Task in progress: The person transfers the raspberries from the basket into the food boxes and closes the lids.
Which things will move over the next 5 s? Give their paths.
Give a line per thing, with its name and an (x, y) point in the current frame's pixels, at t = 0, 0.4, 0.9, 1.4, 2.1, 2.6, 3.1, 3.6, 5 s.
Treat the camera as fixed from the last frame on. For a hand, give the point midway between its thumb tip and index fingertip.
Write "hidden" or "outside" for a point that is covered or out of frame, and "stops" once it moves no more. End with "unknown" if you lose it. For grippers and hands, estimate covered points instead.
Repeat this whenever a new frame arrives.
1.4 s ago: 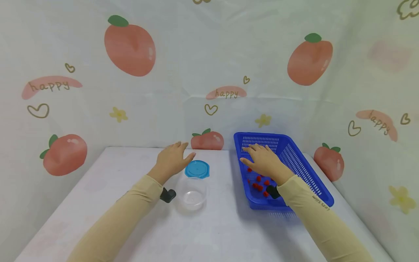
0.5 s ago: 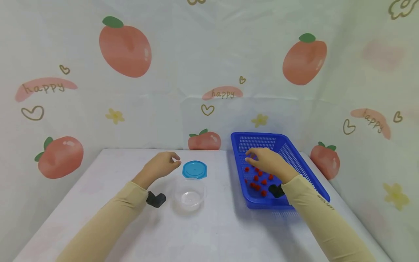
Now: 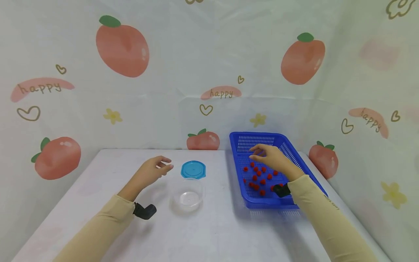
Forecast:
red raspberry: (263, 182) (263, 182) (263, 182) (263, 182) (263, 182) (263, 182) (262, 183) (263, 182) (260, 165)
left hand: (169, 165) (170, 176) (172, 184) (174, 187) stops
right hand: (249, 156) (253, 156) (255, 162) (256, 170) (262, 182) (263, 184) (264, 185) (265, 185) (260, 167)

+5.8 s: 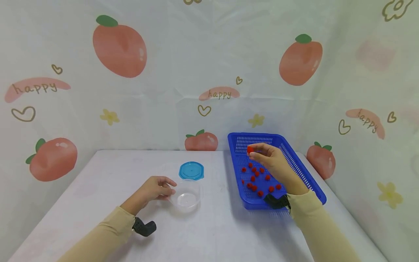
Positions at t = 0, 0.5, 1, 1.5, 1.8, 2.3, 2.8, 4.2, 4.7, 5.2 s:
red raspberry: (250, 149) (224, 167) (200, 187) (196, 188) (196, 188) (195, 189) (196, 190) (192, 196) stops
right hand: (248, 152) (222, 170) (197, 189) (194, 190) (193, 191) (192, 192) (192, 192) (195, 193) (211, 180) (246, 142)

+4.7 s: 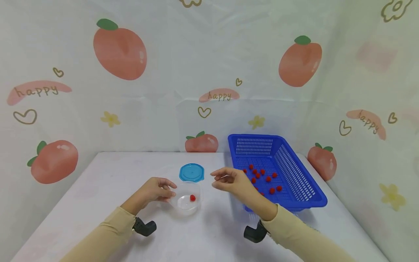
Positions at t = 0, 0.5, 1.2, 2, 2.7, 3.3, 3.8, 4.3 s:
red raspberry: (255, 190) (255, 190) (255, 190) (255, 190) (255, 190) (255, 189) (252, 177) (252, 164)
right hand: (210, 181) (246, 144) (253, 157) (253, 185) (255, 192) (256, 192) (252, 179) (251, 166)

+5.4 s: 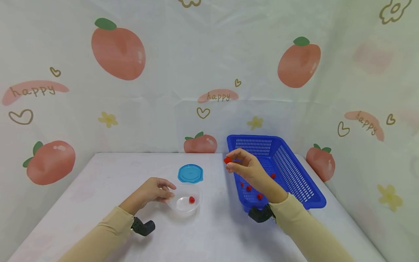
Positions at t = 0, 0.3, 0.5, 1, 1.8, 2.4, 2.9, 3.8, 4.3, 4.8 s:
red raspberry: (228, 160) (211, 172) (202, 179) (196, 190) (195, 192) (195, 193) (195, 194) (192, 203) (190, 211) (190, 211)
right hand: (226, 163) (208, 175) (198, 183) (193, 192) (191, 195) stops

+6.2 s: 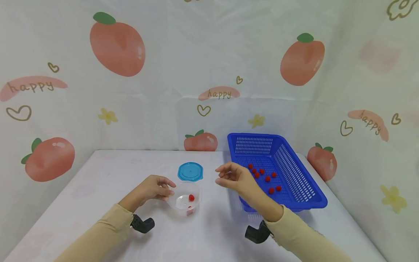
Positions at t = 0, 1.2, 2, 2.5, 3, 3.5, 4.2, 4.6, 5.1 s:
red raspberry: (249, 187) (249, 187) (249, 187) (249, 187) (249, 188) (248, 187) (247, 166) (250, 154) (237, 153)
right hand: (214, 177) (243, 168) (248, 186) (249, 189) (249, 190) (249, 190) (246, 170) (248, 157) (233, 156)

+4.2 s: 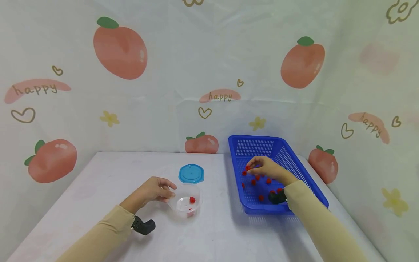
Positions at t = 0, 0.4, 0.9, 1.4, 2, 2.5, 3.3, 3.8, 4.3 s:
red raspberry: (247, 168) (251, 156) (237, 154) (217, 166) (202, 183) (196, 193) (195, 195) (194, 199) (180, 200)
right hand: (247, 172) (249, 159) (234, 158) (214, 169) (198, 187) (192, 196) stops

